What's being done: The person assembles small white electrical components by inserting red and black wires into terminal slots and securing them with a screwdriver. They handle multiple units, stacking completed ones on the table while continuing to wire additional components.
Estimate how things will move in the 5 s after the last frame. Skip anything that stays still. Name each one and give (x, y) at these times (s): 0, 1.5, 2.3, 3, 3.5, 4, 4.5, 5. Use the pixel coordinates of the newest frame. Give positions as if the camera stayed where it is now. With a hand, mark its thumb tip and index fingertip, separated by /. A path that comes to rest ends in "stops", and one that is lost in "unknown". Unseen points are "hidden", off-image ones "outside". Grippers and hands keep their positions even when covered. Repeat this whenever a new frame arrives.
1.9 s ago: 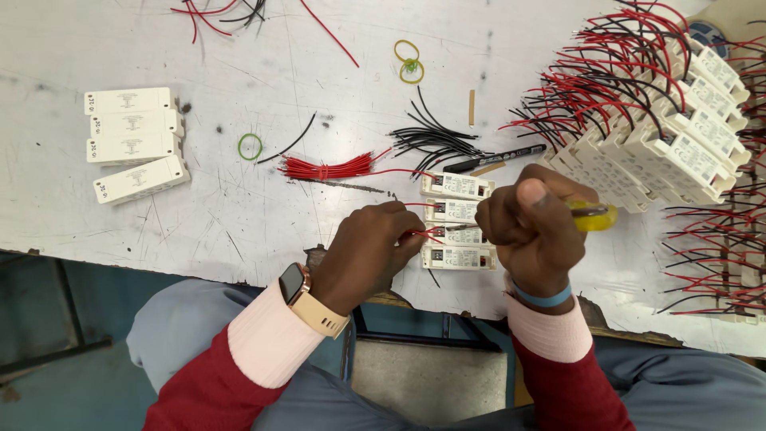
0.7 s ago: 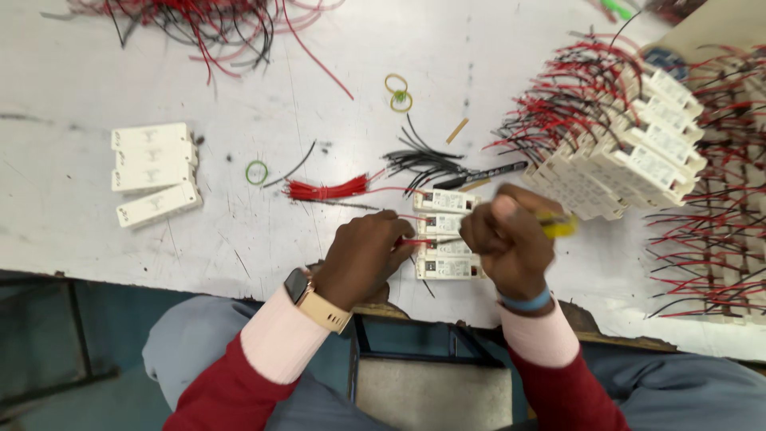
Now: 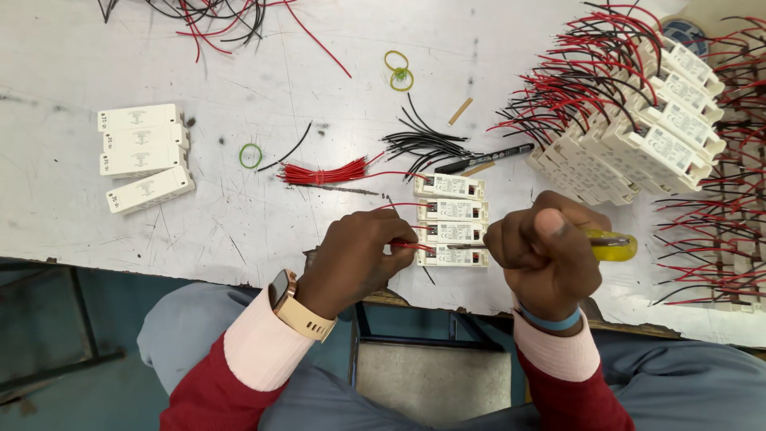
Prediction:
yellow-handled screwdriver: (574, 247) (520, 220) (458, 145) (443, 238) (535, 127) (498, 132) (496, 133) (496, 140)
left hand: (413, 253)/(411, 245) (334, 157)/(336, 151) (345, 158)/(342, 140) (399, 177)/(418, 175) (414, 182)/(410, 179) (412, 179)/(408, 178) (412, 182)/(406, 180) (412, 185)/(404, 186)
right hand: (554, 217)/(558, 254) (478, 219)/(496, 228) (431, 148)/(446, 135) (415, 227)/(421, 213) (544, 86)/(524, 137) (481, 87)/(494, 143) (470, 94)/(484, 145) (468, 105)/(481, 152)

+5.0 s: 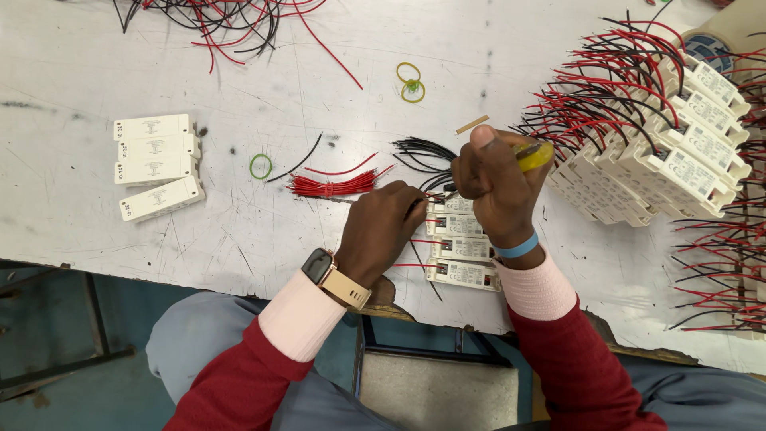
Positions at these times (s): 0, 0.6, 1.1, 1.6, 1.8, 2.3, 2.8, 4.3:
yellow-handled screwdriver: (515, 166) (618, 171) (542, 193) (524, 201) (509, 210) (537, 203) (606, 258) (603, 296)
short black wire: hidden hidden (429, 225) (428, 226) (428, 225) (433, 228) hidden (408, 209)
left hand: (426, 204)/(418, 204) (375, 195)/(382, 180) (428, 226)/(427, 223) (427, 229)/(427, 224) (427, 229)/(428, 225) (434, 235)/(434, 226) (417, 242)/(433, 219) (383, 215)/(396, 206)
right hand: (487, 131)/(498, 177) (646, 134)/(589, 189) (524, 159)/(530, 212) (487, 178)/(505, 223) (464, 188)/(488, 230) (536, 179)/(523, 218) (619, 230)/(587, 277) (544, 263)/(554, 301)

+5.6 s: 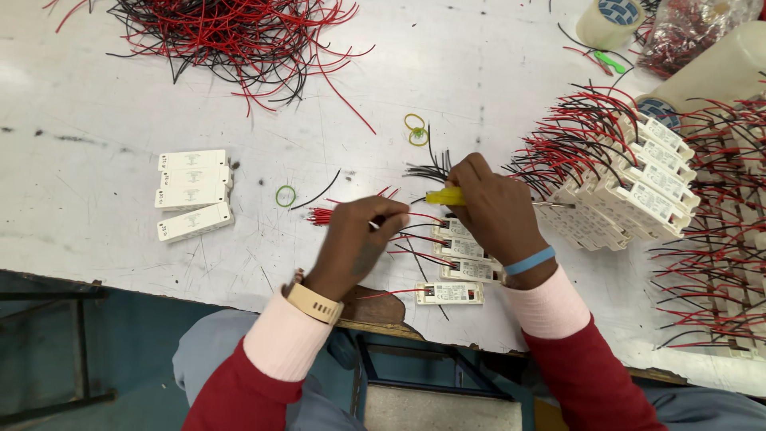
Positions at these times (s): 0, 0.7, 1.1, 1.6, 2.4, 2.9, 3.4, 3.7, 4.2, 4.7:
yellow-handled screwdriver: (479, 199) (499, 266) (592, 274) (541, 289) (532, 292) (516, 283) (524, 280) (526, 281) (531, 286) (530, 289)
short black wire: hidden (424, 244) (424, 282) (418, 296) (420, 304) (419, 304) (416, 311) (416, 311) (418, 313) (424, 313)
left hand: (407, 217)/(406, 206) (422, 227)/(429, 224) (426, 291)/(416, 291) (415, 293)/(404, 298) (413, 302)/(405, 300) (411, 303)/(402, 301) (416, 310)/(410, 300) (415, 314)/(410, 304) (416, 317)/(412, 304) (423, 319)/(419, 307)
right hand: (448, 200)/(458, 183) (464, 259)/(471, 253) (577, 242)/(563, 287) (496, 259)/(504, 281) (472, 265)/(493, 294) (462, 265)/(485, 282) (471, 259)/(496, 282) (475, 261)/(489, 280) (478, 263)/(499, 290) (481, 264)/(506, 293)

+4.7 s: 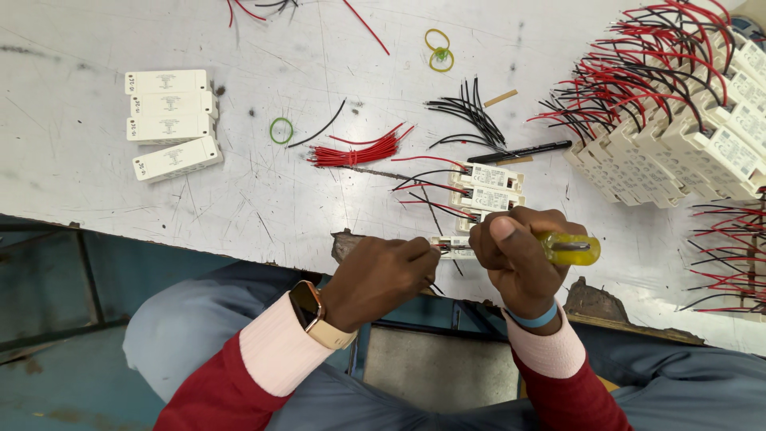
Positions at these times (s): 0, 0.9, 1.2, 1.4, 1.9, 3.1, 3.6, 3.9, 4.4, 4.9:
yellow-handled screwdriver: (551, 249) (449, 92) (447, 91) (470, 100) (472, 127) stops
white LED driver: (490, 177) (490, 177) (490, 177) (490, 177) (490, 177) (514, 170) (523, 176) (521, 174) (510, 179) (504, 178)
white LED driver: (486, 199) (486, 199) (486, 199) (486, 199) (471, 185) (639, 221) outside outside outside hidden
white LED driver: (469, 220) (469, 220) (469, 220) (469, 220) (485, 212) (621, 257) outside outside outside outside
white LED driver: (458, 248) (458, 248) (458, 248) (458, 248) (458, 248) (608, 292) outside outside outside outside
short black wire: (431, 271) (396, 245) (396, 245) (396, 245) (396, 245) hidden hidden hidden hidden hidden
short black wire: hidden (333, 105) (363, 81) (389, 119) stops
left hand: (430, 278)/(426, 265) (342, 130)/(341, 121) (336, 90)/(350, 68) (340, 88)/(359, 69) (421, 190)/(423, 178) (445, 203)/(461, 171) (451, 204)/(470, 172) stops
right hand: (507, 224)/(531, 257) (406, 111)/(432, 112) (408, 107)/(418, 84) (436, 114)/(445, 91) (481, 216)/(486, 191) (567, 295)/(631, 208) (763, 99)/outside (761, 95)/outside outside outside

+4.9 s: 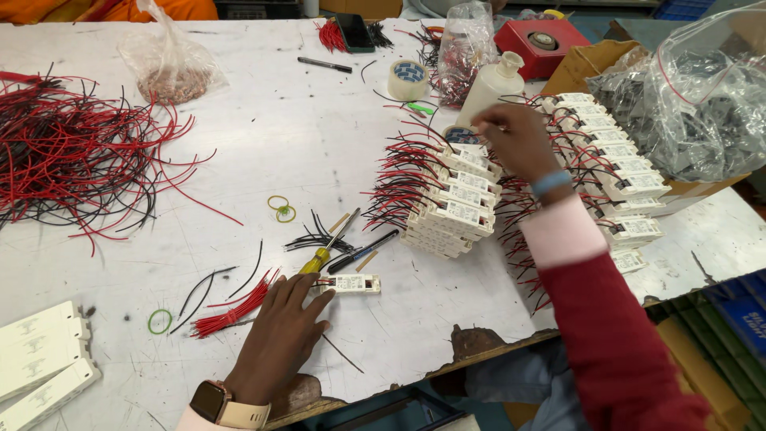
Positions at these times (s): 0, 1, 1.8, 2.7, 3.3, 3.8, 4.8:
white LED driver: hidden hidden (425, 289) (425, 289) (435, 274) (438, 256) (448, 244)
white LED driver: hidden hidden (412, 334) (412, 322) (406, 319) (423, 312) (437, 272)
left hand: (325, 326)/(332, 288) (324, 331)/(331, 294) (388, 344)/(386, 295) (396, 332)/(391, 313) (401, 340)/(388, 309) (407, 332)/(400, 309) (423, 250)/(422, 230)
right hand: (479, 128)/(476, 126) (454, 144)/(445, 142) (456, 143)/(465, 124) (480, 145)/(479, 129) (445, 282)/(444, 264) (458, 260)/(468, 258) (446, 287)/(457, 292)

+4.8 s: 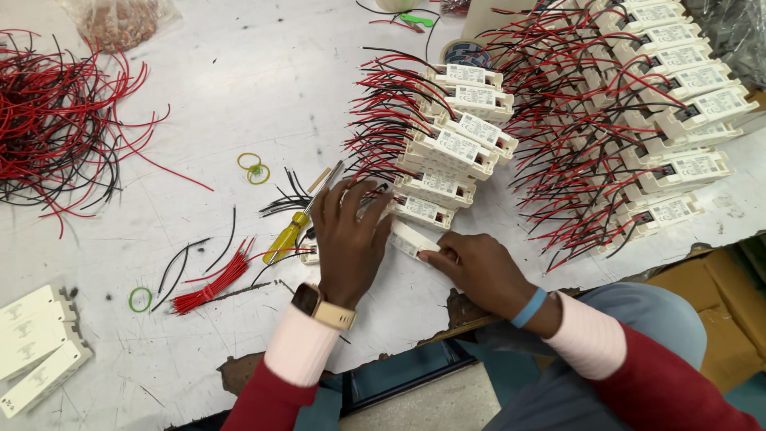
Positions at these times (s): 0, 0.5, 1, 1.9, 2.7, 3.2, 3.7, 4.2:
white LED driver: (311, 254) (311, 254) (311, 254) (311, 254) (311, 254) (311, 254) (311, 254) (327, 261)
white LED driver: (413, 242) (422, 214) (423, 214) (421, 205) hidden hidden hidden hidden
stack of wired white drivers: (457, 144) (457, 144) (457, 144) (459, 151) (444, 157) (429, 160) (406, 159) (402, 206)
bunch of unwired white drivers: (38, 345) (38, 345) (38, 345) (38, 345) (38, 345) (38, 345) (38, 345) (0, 342)
left hand: (394, 219)/(390, 196) (403, 231)/(406, 222) (412, 223)/(400, 226) (418, 222)/(420, 226) (415, 242)/(404, 228) (414, 224)/(431, 207) (190, 246)/(190, 232) (80, 365)/(16, 293)
right hand: (425, 258)/(442, 260) (456, 221)/(453, 241) (470, 219)/(477, 231) (439, 224)/(442, 207) (449, 213)/(445, 196) (441, 149)/(451, 124) (372, 147)/(370, 119) (367, 292)/(331, 281)

